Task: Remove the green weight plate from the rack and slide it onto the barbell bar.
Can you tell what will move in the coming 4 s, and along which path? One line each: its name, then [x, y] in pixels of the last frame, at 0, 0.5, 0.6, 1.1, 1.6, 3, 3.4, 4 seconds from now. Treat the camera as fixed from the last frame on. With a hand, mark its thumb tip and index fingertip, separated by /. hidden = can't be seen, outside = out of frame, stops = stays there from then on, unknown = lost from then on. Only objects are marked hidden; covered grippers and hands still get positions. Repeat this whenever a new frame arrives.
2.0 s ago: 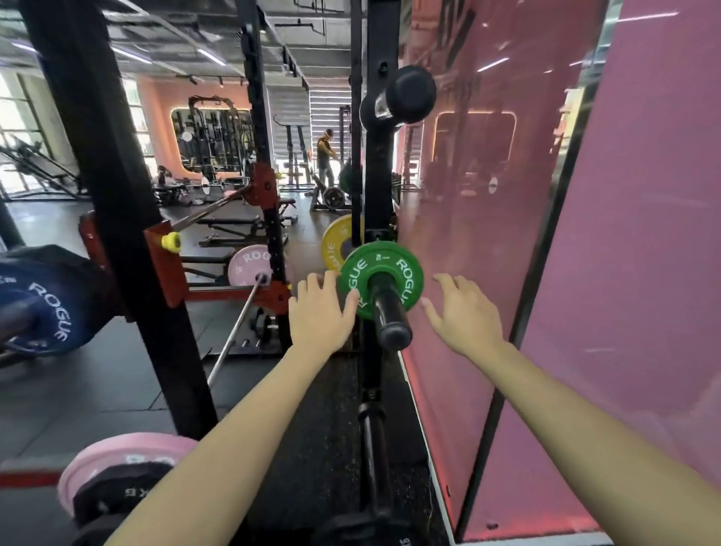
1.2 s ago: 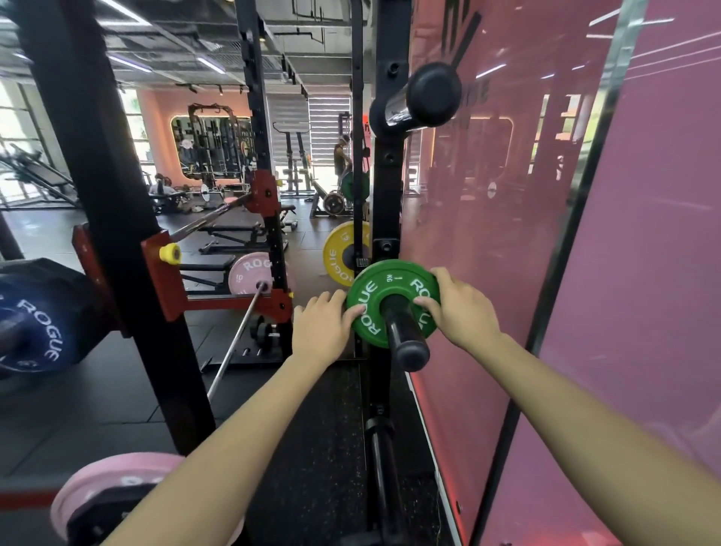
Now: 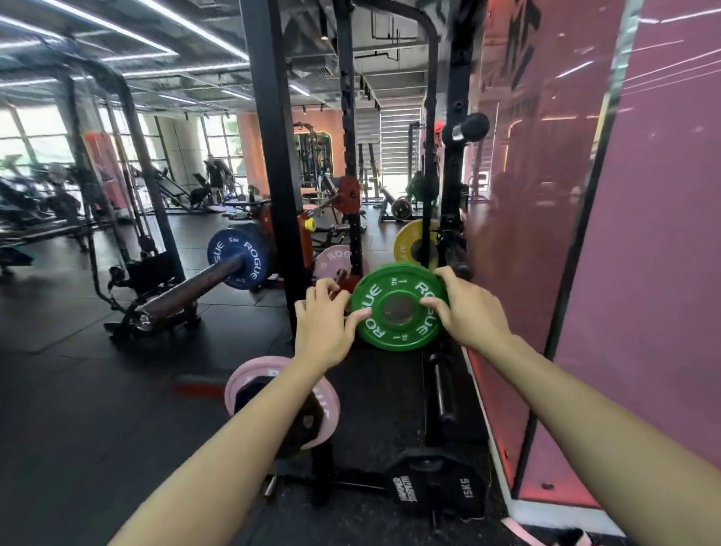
green Rogue weight plate: [399, 307] [200, 352] [165, 353] [134, 323] [135, 317] [206, 285] [230, 268] [241, 261]
left hand: [365, 309]/[345, 309] [146, 359]/[134, 348] [114, 359]/[102, 352] [88, 329]/[73, 325] [94, 321]/[84, 319] [175, 286]/[166, 282] [204, 266]/[193, 263] [214, 257]/[200, 255]
right hand: [422, 296]/[436, 274] [210, 340]/[230, 313] [179, 339]/[200, 313] [145, 308]/[162, 286] [140, 303]/[156, 284] [201, 274]/[222, 255] [227, 259]/[248, 241] [240, 254]/[260, 242]

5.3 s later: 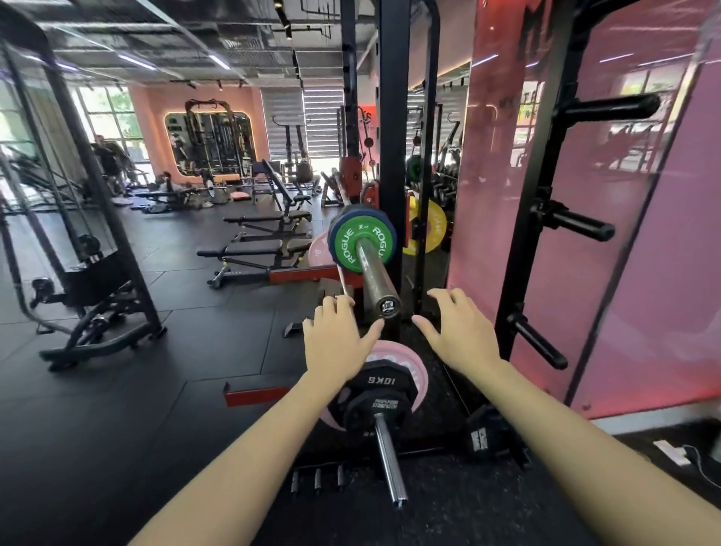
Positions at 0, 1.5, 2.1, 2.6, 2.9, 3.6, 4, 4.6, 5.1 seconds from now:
left hand: [376, 318]/[347, 306] [50, 322]/[29, 315] [90, 251]/[72, 245] [82, 220]/[70, 215] [115, 216]/[106, 213] [161, 192]/[155, 189] [172, 182]/[168, 181] [210, 180]/[206, 178] [238, 176]/[235, 175]
right hand: [417, 315]/[433, 293] [78, 302]/[101, 278] [121, 246]/[134, 233] [105, 217]/[120, 208] [134, 212]/[146, 205] [177, 191]/[186, 186] [185, 183]/[192, 179] [221, 179]/[227, 176] [246, 176]/[251, 173]

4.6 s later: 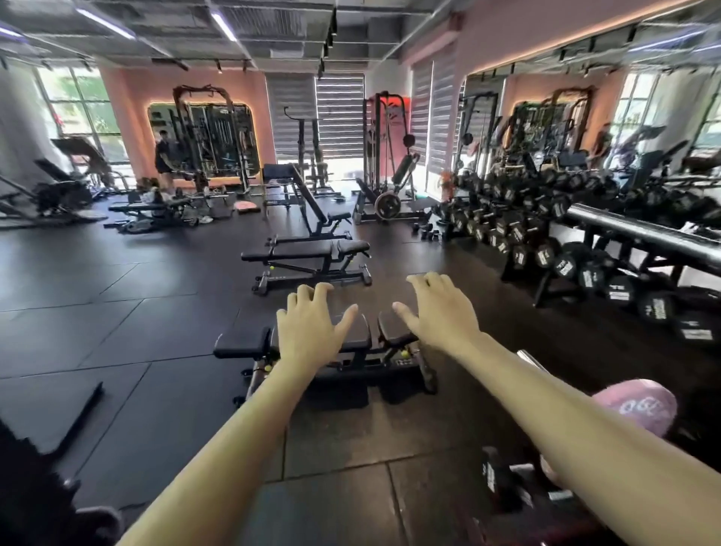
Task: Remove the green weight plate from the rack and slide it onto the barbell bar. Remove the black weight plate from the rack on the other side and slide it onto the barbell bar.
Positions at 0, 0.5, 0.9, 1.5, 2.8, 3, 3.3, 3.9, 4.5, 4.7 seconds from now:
left hand: [354, 302]/[328, 287] [386, 247]/[369, 239] [405, 214]/[394, 209] [458, 196]/[449, 191] [577, 187]/[575, 183] [605, 185]/[604, 180] [642, 189]/[643, 184] [718, 192]/outside outside outside
right hand: [398, 298]/[412, 276] [410, 248]/[419, 234] [425, 216]/[437, 205] [477, 198]/[487, 192] [594, 188]/[607, 185] [622, 186]/[637, 183] [658, 190]/[675, 187] outside outside outside

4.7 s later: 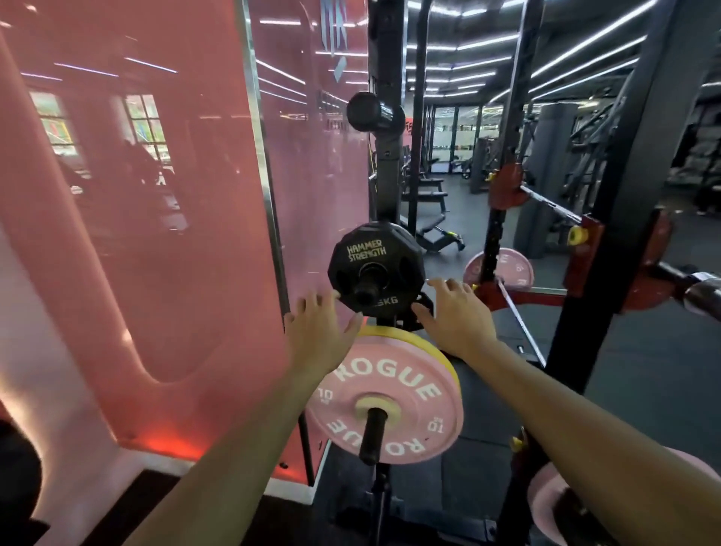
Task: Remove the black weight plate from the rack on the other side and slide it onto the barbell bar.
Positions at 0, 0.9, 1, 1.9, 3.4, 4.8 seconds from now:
black 2.5 kg Hammer Strength plate: [375, 271] [371, 269] [371, 271] [374, 274] [428, 366] outside
left hand: [358, 313]/[334, 299] [340, 275]/[330, 261] [338, 274]/[331, 261] [339, 273]/[332, 261] [368, 343]/[363, 319] outside
right hand: [417, 303]/[432, 283] [407, 267]/[418, 250] [408, 265]/[419, 250] [408, 269]/[420, 260] [497, 367]/[514, 341] outside

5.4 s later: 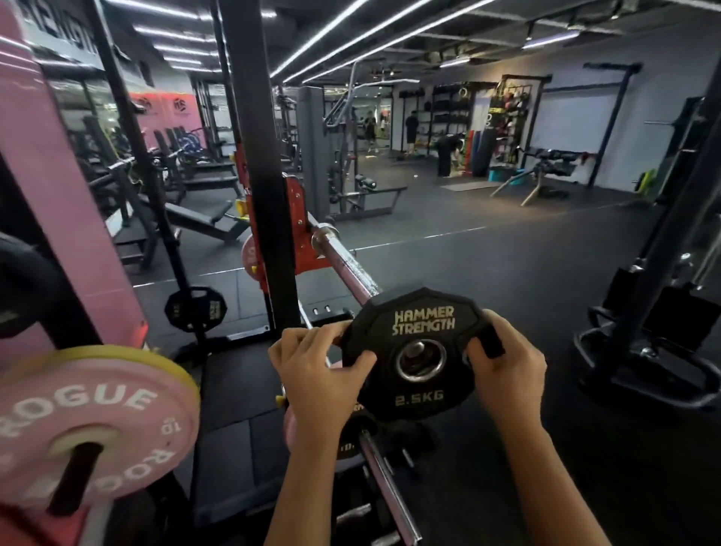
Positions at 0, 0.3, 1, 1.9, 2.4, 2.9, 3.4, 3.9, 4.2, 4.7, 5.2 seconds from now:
black 2.5 kg Hammer Strength plate: [420, 356] [416, 350] [396, 327] [366, 292] [338, 254] [329, 242] stops
left hand: [370, 348]/[354, 327] [370, 354]/[350, 335] [382, 332]/[334, 306] [355, 283]/[315, 268] [325, 242]/[295, 228] [315, 228]/[285, 216] [320, 249]/[292, 236] [345, 297]/[312, 281] [345, 306]/[307, 280] [188, 457]/[146, 391] outside
right hand: [474, 343]/[474, 316] [467, 330]/[466, 306] [443, 318]/[454, 280] [395, 269]/[405, 243] [358, 235]/[368, 217] [346, 224]/[359, 214] [369, 235]/[379, 223] [401, 271]/[408, 252] [408, 287]/[421, 262] [281, 430]/[327, 365] outside

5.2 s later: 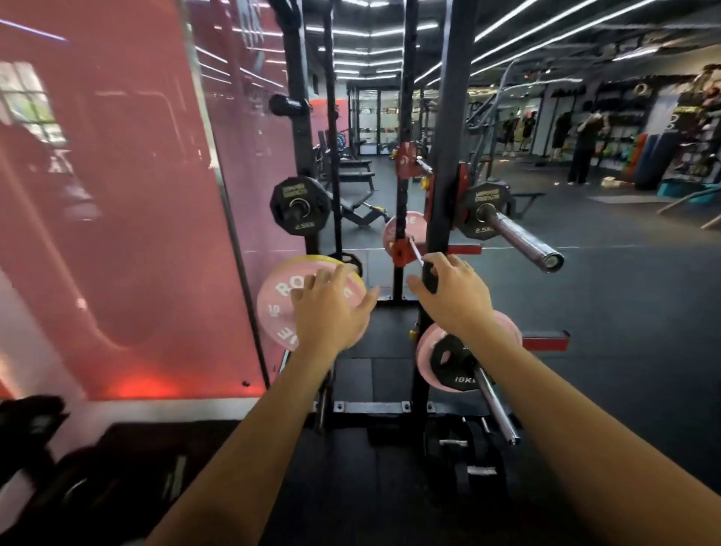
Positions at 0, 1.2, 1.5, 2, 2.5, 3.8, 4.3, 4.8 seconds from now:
black 2.5 kg Hammer Strength plate: [300, 206] [300, 206] [300, 206] [300, 206] [300, 208] [290, 225] [339, 250] [468, 276]
left hand: [372, 287]/[349, 273] [269, 234]/[257, 227] [276, 227]/[264, 221] [275, 210]/[264, 205] [278, 212]/[271, 204] [262, 222]/[259, 218] [309, 244]/[305, 236] [434, 260]/[432, 248]
right hand: [411, 274]/[425, 256] [307, 221]/[319, 214] [315, 206]/[325, 198] [315, 201]/[322, 190] [319, 201]/[321, 188] [311, 215]/[315, 206] [371, 244]/[377, 227] [507, 275]/[518, 258]

